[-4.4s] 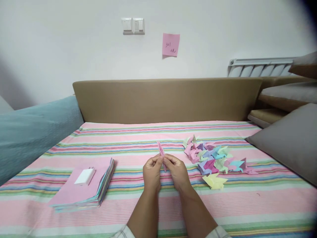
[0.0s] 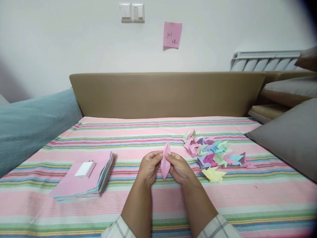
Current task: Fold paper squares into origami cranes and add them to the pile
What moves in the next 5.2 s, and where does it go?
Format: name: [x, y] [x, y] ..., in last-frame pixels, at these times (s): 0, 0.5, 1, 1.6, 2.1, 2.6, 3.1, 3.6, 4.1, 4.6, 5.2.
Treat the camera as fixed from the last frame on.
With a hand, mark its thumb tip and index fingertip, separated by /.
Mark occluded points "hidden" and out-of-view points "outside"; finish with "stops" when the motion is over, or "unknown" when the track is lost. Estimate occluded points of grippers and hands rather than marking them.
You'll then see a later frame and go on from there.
left hand: [165, 154]/[164, 154] [165, 155]/[163, 152] [165, 154]/[162, 154] [166, 154]/[163, 152] [167, 157]/[164, 152] [168, 157]/[163, 153] [169, 158]/[164, 156] [170, 161]/[164, 157] [165, 155]/[158, 154] [164, 155]/[159, 153] [162, 153]/[156, 152]
right hand: [166, 154]/[163, 155] [165, 155]/[162, 156] [164, 155]/[162, 158] [165, 153]/[164, 154] [166, 152]/[165, 153] [165, 152]/[165, 153] [166, 152]/[166, 154] [167, 152]/[167, 154] [166, 152]/[165, 149] [164, 153]/[165, 151] [163, 154]/[165, 154]

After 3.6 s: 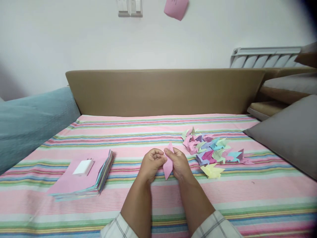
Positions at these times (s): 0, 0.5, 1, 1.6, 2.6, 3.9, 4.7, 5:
pink folded origami paper: [168, 161] [162, 155] stops
left hand: [169, 158]/[162, 155] [163, 153]/[156, 151] [163, 152]/[158, 150] [161, 151]/[155, 150] [163, 156]/[160, 147] [161, 151]/[159, 153] [162, 151]/[155, 149] [162, 151]/[154, 149]

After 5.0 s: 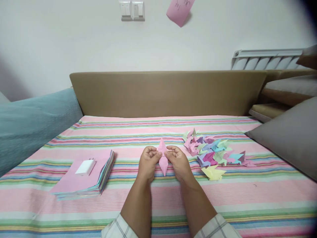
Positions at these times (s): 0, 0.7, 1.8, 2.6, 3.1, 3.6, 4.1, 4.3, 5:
pink folded origami paper: [163, 157] [165, 157] [160, 164] [161, 163] [163, 157] [165, 154] [161, 150] [160, 149] [162, 153]
left hand: [163, 152]/[156, 150] [162, 151]/[156, 149] [161, 151]/[157, 156] [162, 151]/[159, 155] [163, 151]/[155, 152] [161, 153]/[162, 150] [162, 151]/[162, 147] [164, 152]/[162, 146] [162, 152]/[157, 152]
right hand: [165, 152]/[167, 148] [165, 152]/[166, 158] [159, 157]/[161, 163] [163, 154]/[164, 158] [165, 151]/[166, 154] [167, 149]/[167, 151] [166, 150]/[161, 150] [165, 151]/[161, 148] [163, 152]/[163, 150]

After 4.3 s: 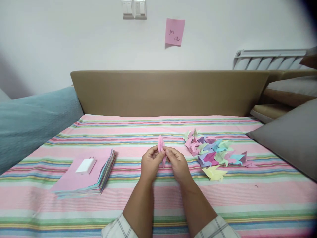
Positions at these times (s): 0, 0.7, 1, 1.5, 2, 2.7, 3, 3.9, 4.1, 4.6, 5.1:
left hand: [165, 152]/[163, 146] [163, 152]/[158, 152] [163, 150]/[158, 151] [161, 149]/[158, 148] [158, 148]/[156, 146] [166, 156]/[162, 146] [161, 151]/[161, 150] stops
right hand: [166, 150]/[162, 148] [164, 152]/[164, 150] [164, 152]/[163, 150] [165, 152]/[163, 149] [164, 156]/[161, 150] [168, 153]/[166, 149] [167, 152]/[164, 149] [167, 151]/[168, 152] [167, 151]/[168, 153] [167, 150]/[170, 152] [162, 155]/[165, 151]

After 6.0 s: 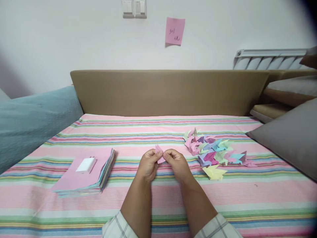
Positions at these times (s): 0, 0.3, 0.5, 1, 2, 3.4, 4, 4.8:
pink folded origami paper: [159, 155] [160, 155] [161, 155] [160, 148] [164, 147] [162, 147] [166, 147] [163, 148]
left hand: [163, 151]/[159, 155] [163, 151]/[159, 156] [165, 152]/[160, 156] [164, 151]/[161, 149] [164, 151]/[159, 147] [165, 151]/[159, 147] [164, 150]/[162, 148] [165, 152]/[162, 148]
right hand: [164, 153]/[164, 158] [166, 151]/[166, 159] [165, 151]/[165, 158] [163, 152]/[163, 153] [166, 150]/[166, 150] stops

